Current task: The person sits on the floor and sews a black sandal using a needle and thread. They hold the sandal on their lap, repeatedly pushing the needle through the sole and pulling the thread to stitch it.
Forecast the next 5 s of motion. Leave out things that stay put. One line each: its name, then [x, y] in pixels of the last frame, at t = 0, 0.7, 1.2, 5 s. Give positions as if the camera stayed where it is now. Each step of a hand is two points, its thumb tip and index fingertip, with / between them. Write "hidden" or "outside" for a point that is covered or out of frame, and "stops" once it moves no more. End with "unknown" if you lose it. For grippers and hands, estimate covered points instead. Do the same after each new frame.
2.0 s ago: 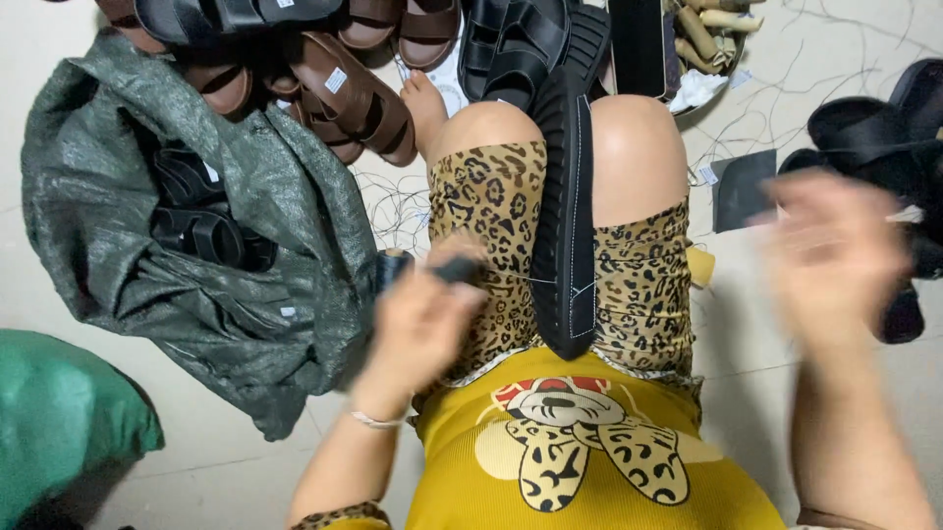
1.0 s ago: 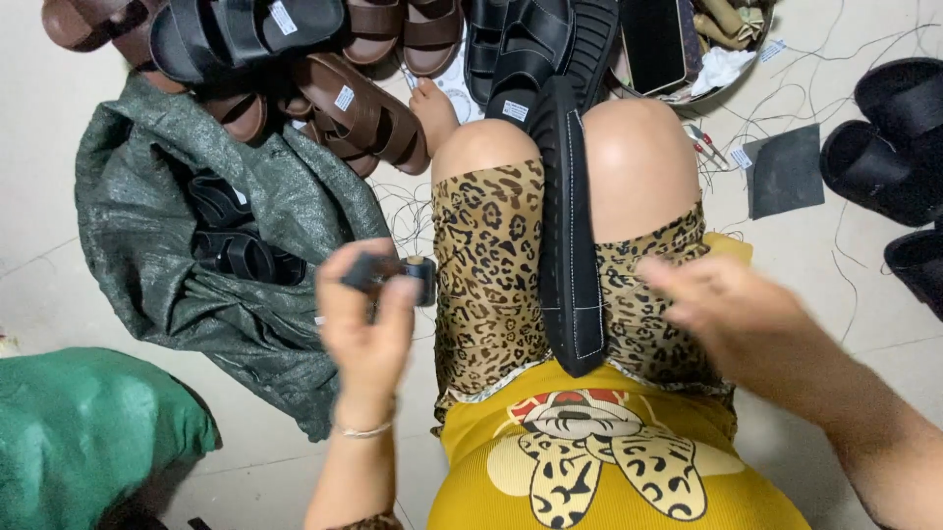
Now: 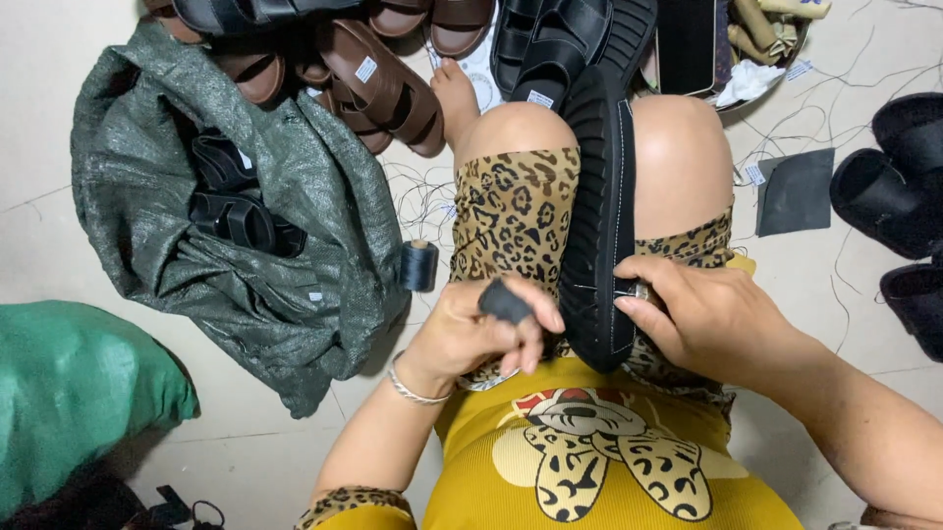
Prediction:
black sandal with white stitching: [601, 221] [597, 225] [593, 220] [616, 293]
sewing awl needle: [637, 290] [650, 303] [607, 290] hidden
sewing thread: [567, 327] [574, 299] [567, 285] hidden
left hand: [527, 331]/[550, 326] [563, 306]/[562, 268] [569, 306]/[560, 259] [601, 350]/[613, 356]
right hand: [626, 306]/[627, 270] [655, 327]/[626, 292] [602, 299]/[603, 278] [775, 326]/[761, 317]

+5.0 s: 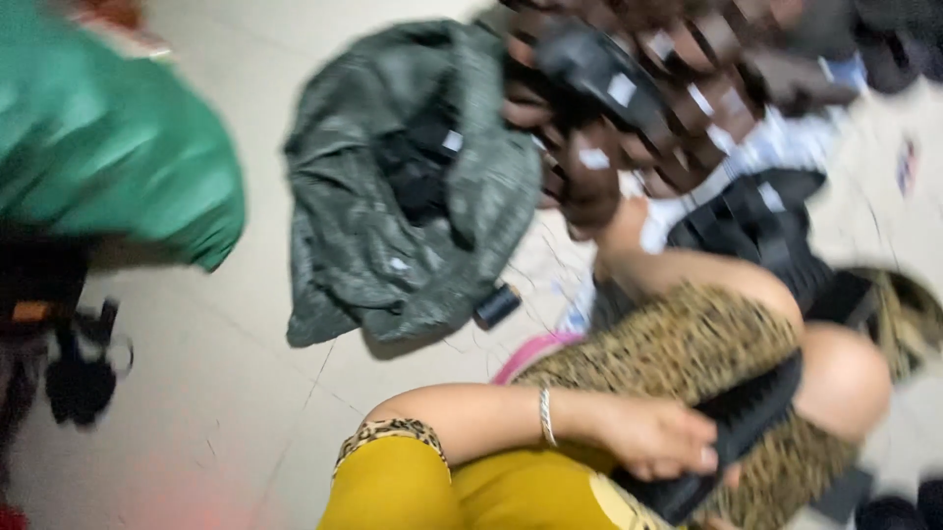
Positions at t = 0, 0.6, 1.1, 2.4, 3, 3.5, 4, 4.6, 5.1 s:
black sandal with white stitching: [729, 430] [746, 386] [746, 386] [732, 393] [730, 402] [741, 381] [721, 367] [733, 386] [733, 386]
sewing awl needle: hidden [777, 466] [731, 469] [724, 472] [858, 528] [777, 477] [788, 453] [752, 462] [721, 470]
sewing thread: hidden hidden [711, 394] [699, 427] hidden hidden hidden hidden [697, 399]
left hand: [713, 459]/[714, 472] [704, 281]/[719, 301] [713, 417]/[742, 345] [686, 418]/[681, 422] [677, 378]/[686, 355] [701, 482]/[672, 458] [696, 465]/[666, 435] [663, 483]/[633, 439] [707, 445]/[698, 443]
right hand: outside [795, 469]/[788, 515] [748, 509]/[727, 451] [747, 516]/[734, 458] [804, 505]/[802, 491] [749, 451]/[746, 447] [767, 421]/[744, 425] [755, 430]/[727, 415] [719, 438]/[705, 421]

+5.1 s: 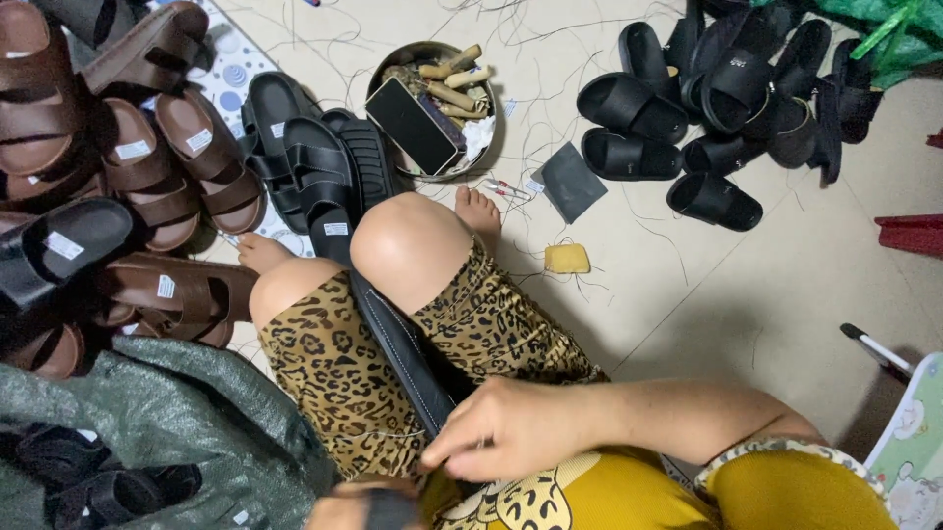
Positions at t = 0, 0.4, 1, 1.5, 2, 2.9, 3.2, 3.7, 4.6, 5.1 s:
sewing awl needle: [479, 443] [648, 158] [467, 450] [483, 407] [494, 376] [452, 407] [535, 369] [506, 390] [692, 150] [502, 396]
sewing thread: [405, 434] [456, 416] [432, 417] [408, 418] [418, 418] [430, 414] [424, 411] [434, 410] [457, 399] [448, 409]
left hand: [428, 497]/[438, 475] [411, 478]/[379, 509] [203, 377]/[246, 351] [295, 412]/[262, 382] [457, 443]/[390, 353] [422, 451]/[410, 423] [354, 447]/[342, 428] [349, 436]/[342, 412] [207, 474]/[219, 492] [419, 452]/[393, 432]
right hand: [450, 428]/[429, 436] [627, 164]/[620, 148] [473, 431]/[489, 459] [517, 371]/[474, 352] [513, 414]/[459, 394] [457, 418]/[430, 379] [521, 406]/[481, 377] [470, 424]/[465, 412] [665, 138]/[665, 137] [487, 416]/[473, 416]

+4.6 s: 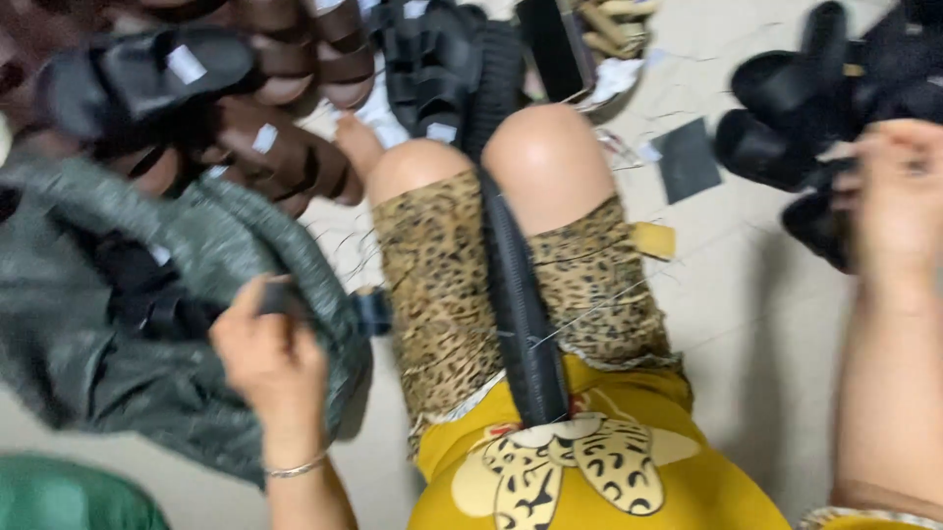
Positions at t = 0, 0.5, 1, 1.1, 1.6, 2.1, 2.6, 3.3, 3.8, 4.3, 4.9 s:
sewing awl needle: [902, 165] [609, 350] [722, 218] [698, 236] [593, 319] [558, 318] [585, 317] [573, 326] [624, 365] [616, 352] [607, 336]
sewing thread: [545, 337] [546, 343] [537, 331] [533, 330] [508, 337] [499, 359] [501, 345] [513, 341] [544, 330] [515, 316] [536, 322]
left hand: [293, 319]/[300, 339] [512, 373]/[482, 344] [390, 348]/[372, 378] [349, 306]/[336, 308] [524, 368]/[486, 257] [467, 376]/[471, 370] [469, 358]/[458, 362] [495, 354]/[485, 353] [410, 330]/[401, 304] [323, 324]/[319, 322] [409, 306]/[413, 319]
right hand: [876, 141]/[872, 140] [590, 364]/[567, 358] [682, 230]/[683, 191] [652, 298]/[619, 262] [587, 388]/[549, 320] [551, 330]/[538, 294] [584, 357]/[533, 309] [607, 342]/[581, 304] [592, 381]/[602, 383] [836, 70]/[787, 75] [575, 348]/[564, 352]

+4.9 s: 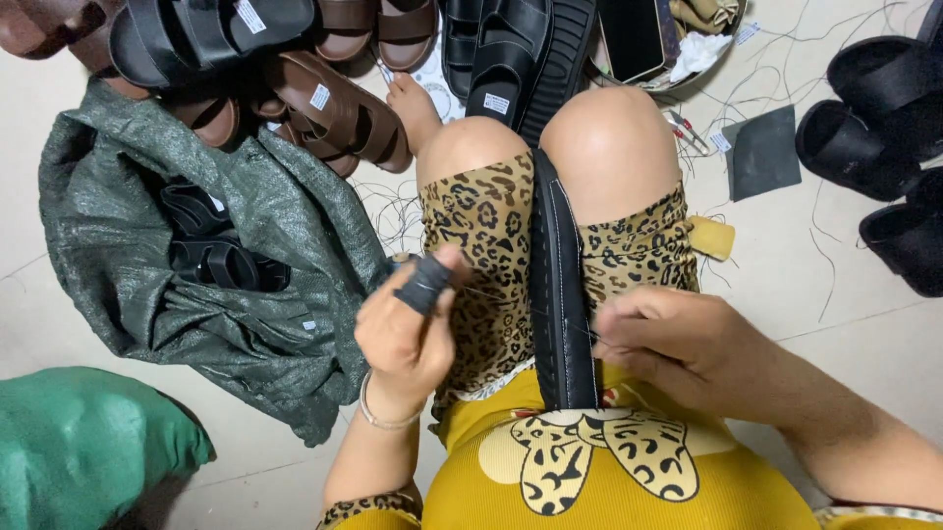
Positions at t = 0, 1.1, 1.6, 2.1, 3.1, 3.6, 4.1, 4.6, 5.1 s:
sewing awl needle: [648, 349] [632, 308] [597, 302] [740, 316] [657, 326] [642, 274] [826, 177] [660, 331] [661, 295]
sewing thread: [575, 327] [541, 316] [528, 332] [541, 306] [577, 317] [564, 285] [563, 296] [562, 311] [583, 300]
left hand: [449, 298]/[452, 311] [558, 354]/[535, 243] [510, 338]/[494, 339] [497, 302]/[493, 281] [520, 301]/[509, 300] [524, 300]/[495, 311] [465, 282]/[453, 269] [444, 287]/[434, 290] [553, 377]/[513, 375]
right hand: [613, 357]/[601, 359] [622, 378]/[586, 303] [587, 312]/[579, 282] [726, 323]/[685, 278] [621, 352]/[628, 357] [623, 268]/[616, 260] [819, 163]/[837, 120] [616, 339]/[622, 348] [609, 301]/[598, 318]

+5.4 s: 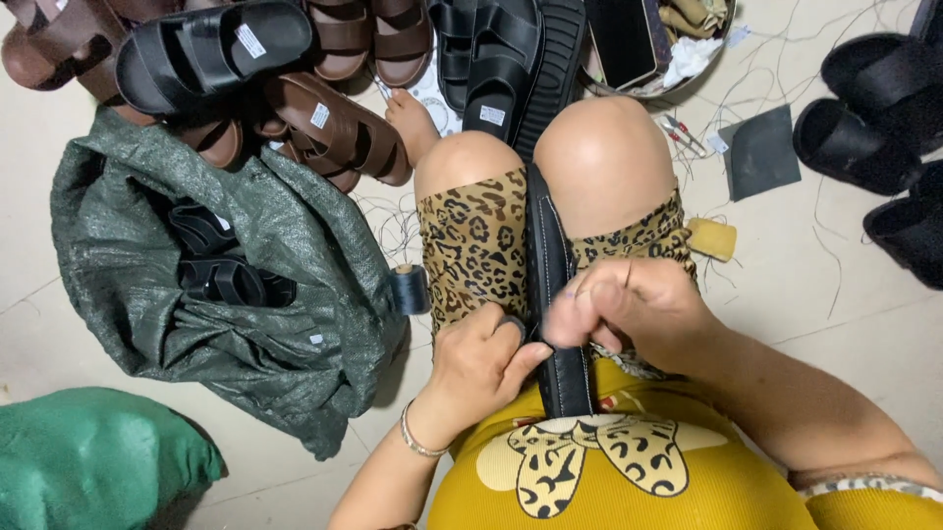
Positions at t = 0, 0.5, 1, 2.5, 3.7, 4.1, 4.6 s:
sewing awl needle: [626, 294] [629, 297] [630, 299] [748, 329] [716, 270] [775, 277] [639, 306]
sewing thread: [557, 339] [565, 318] [531, 315] [532, 313] [560, 307] [552, 307] [534, 301]
left hand: [547, 356]/[508, 357] [372, 290]/[363, 271] [551, 348]/[536, 247] [486, 302]/[482, 284] [377, 280]/[362, 262] [396, 294]/[388, 274] [453, 303]/[444, 291]
right hand: [597, 279]/[585, 327] [726, 248]/[698, 197] [638, 336]/[583, 303] [728, 335]/[693, 285] [665, 263]/[672, 248] [705, 293]/[724, 323] [581, 322]/[592, 314]

